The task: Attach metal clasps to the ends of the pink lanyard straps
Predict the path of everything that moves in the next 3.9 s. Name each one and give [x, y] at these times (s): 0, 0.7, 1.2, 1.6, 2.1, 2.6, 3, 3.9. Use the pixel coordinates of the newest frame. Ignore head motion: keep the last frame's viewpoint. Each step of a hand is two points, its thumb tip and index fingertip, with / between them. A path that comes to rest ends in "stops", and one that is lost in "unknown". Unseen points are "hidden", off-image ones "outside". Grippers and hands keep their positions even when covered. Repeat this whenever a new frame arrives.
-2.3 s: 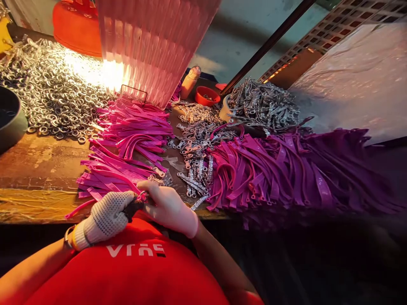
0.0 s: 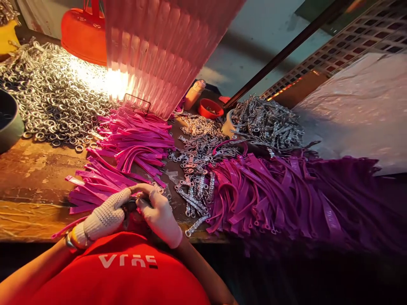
metal clasp: [136, 200] [140, 206] [133, 208] [148, 196] [141, 200] [143, 202] [148, 197] hidden
left hand: [131, 212]/[144, 194] [136, 201]/[136, 205] [132, 200]/[135, 202] [137, 213]/[140, 198] [138, 196]/[136, 199] [143, 199]/[134, 209] [150, 193]/[140, 203] [178, 145]/[174, 148]
right hand: [139, 200]/[132, 189] [142, 202]/[144, 196] [142, 210]/[136, 201] [151, 195]/[151, 189] [147, 198]/[142, 189] [145, 204]/[140, 201] [150, 198]/[149, 208] [171, 176]/[167, 169]

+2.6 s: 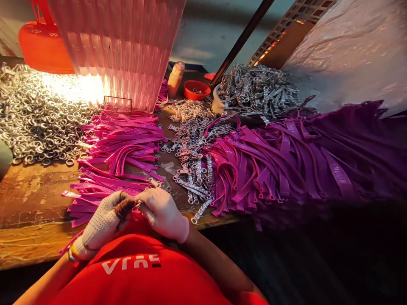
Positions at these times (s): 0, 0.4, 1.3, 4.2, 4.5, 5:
left hand: [136, 201]/[130, 213] [141, 194]/[134, 206] [164, 138]/[161, 142] [131, 206]/[127, 169] [135, 205]/[127, 169] [143, 196]/[141, 186]
right hand: [139, 205]/[134, 204] [142, 198]/[144, 208] [163, 171]/[158, 165] [133, 198]/[129, 191] [137, 197]/[135, 196] [139, 206]/[143, 211]

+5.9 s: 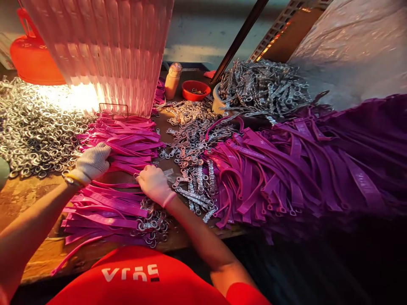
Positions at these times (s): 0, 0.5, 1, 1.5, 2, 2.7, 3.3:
pink lanyard strap: [124, 168] [104, 234] [100, 255] [110, 248] [115, 241] [109, 223] [124, 209]
metal clasp: hidden hidden [113, 211] [119, 224] [127, 218] [143, 226] hidden
right hand: [137, 178]/[142, 179] [106, 266]/[118, 268] [125, 212]/[117, 204] [126, 226]/[124, 224] [128, 226]/[126, 209] [135, 237]/[145, 230] [147, 195]/[142, 188]

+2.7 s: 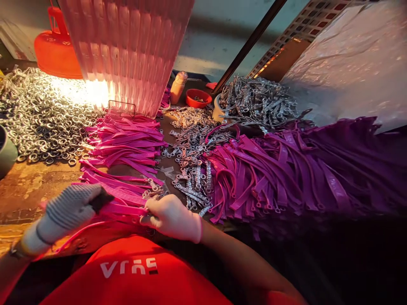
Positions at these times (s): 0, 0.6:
pink lanyard strap: [114, 208] [127, 199]
left hand: [109, 203]/[108, 207] [118, 189]/[128, 178]
right hand: [139, 221]/[148, 215] [151, 185]/[146, 179]

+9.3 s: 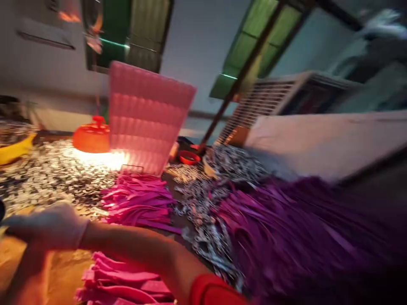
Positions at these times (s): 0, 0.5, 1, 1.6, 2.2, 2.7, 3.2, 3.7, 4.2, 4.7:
handful of metal clasps: hidden hidden hidden [154, 265] [152, 288] [161, 284] [169, 276] [162, 272] [156, 267] [155, 286]
right hand: [32, 230]/[19, 228] [176, 218]/[172, 217] [180, 212]/[179, 209] [169, 245]/[163, 238] [169, 253]/[163, 246] [172, 269]/[171, 274] [179, 268]/[183, 277] [207, 248]/[197, 246] [179, 261]/[170, 250] [176, 279]/[170, 273]

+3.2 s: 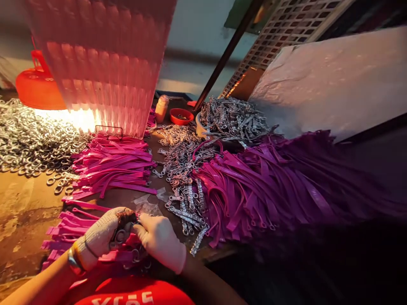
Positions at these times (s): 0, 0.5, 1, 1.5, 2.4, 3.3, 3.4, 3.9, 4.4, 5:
pink lanyard strap: hidden hidden [113, 199] [115, 205] [117, 205] [101, 230] [106, 231] hidden hidden hidden
handful of metal clasps: [122, 232] [114, 230] [104, 228] [106, 242] [113, 242] hidden hidden hidden hidden [127, 222]
left hand: [135, 213]/[132, 221] [157, 195]/[156, 195] [120, 208]/[120, 220] [120, 228]/[116, 241] [121, 238]/[117, 250] unknown
right hand: [134, 224]/[139, 230] [167, 205]/[160, 203] [131, 220]/[124, 211] [130, 233]/[126, 229] [124, 242]/[125, 235] [126, 249]/[138, 235] [147, 228]/[155, 221] [177, 195]/[174, 195] stops

